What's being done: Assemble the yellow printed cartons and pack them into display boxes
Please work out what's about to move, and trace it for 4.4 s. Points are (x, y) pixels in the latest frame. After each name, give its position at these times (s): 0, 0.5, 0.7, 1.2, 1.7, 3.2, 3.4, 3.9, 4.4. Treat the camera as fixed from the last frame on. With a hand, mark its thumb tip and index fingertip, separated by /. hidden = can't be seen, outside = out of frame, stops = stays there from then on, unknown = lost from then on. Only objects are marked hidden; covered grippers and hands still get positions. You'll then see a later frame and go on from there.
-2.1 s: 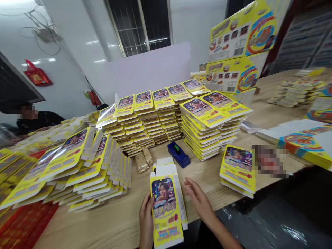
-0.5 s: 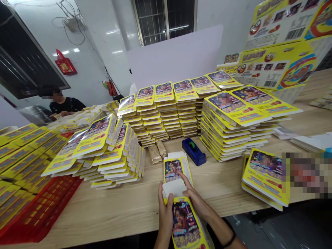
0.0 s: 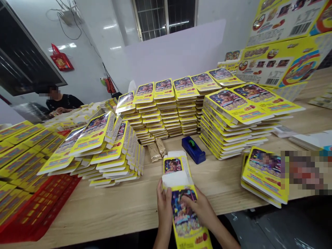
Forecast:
yellow printed carton: (188, 216) (189, 203) (190, 204) (188, 204) (182, 198) (182, 191) (183, 190) (183, 190) (187, 193)
left hand: (169, 187)/(163, 180) (176, 189)/(175, 181) (175, 189)/(177, 182) (171, 187)/(176, 187) (163, 187)/(171, 184) (171, 191)/(173, 185) (174, 191)/(174, 184) (172, 190)/(172, 183) (176, 191)/(175, 185)
right hand: (182, 196)/(182, 186) (187, 187)/(182, 184) (188, 186)/(183, 184) (188, 188)/(183, 185) (186, 194)/(182, 188) (190, 190)/(184, 181) (191, 190)/(186, 183) (194, 185)/(187, 181) (192, 189)/(188, 184)

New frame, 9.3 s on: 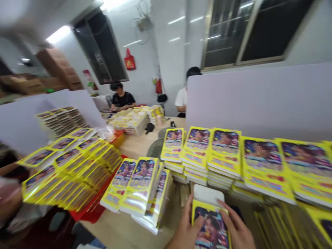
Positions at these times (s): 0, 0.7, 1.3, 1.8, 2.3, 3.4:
yellow printed carton: (210, 228) outside outside outside outside outside
left hand: (203, 217)/(195, 193) (209, 243)/(207, 232) outside/(204, 224) outside (196, 232)/(194, 228) (190, 217)/(187, 215)
right hand: (221, 212)/(217, 205) (239, 243)/(230, 226) outside outside (263, 244)/(243, 226) outside

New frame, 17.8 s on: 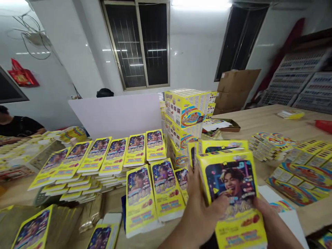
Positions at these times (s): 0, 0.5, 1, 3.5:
bundle of yellow printed cartons: (231, 201) (200, 183) (189, 181) hidden
right hand: (243, 193)/(216, 176) (203, 168)/(193, 178) (192, 171)/(186, 169) unknown

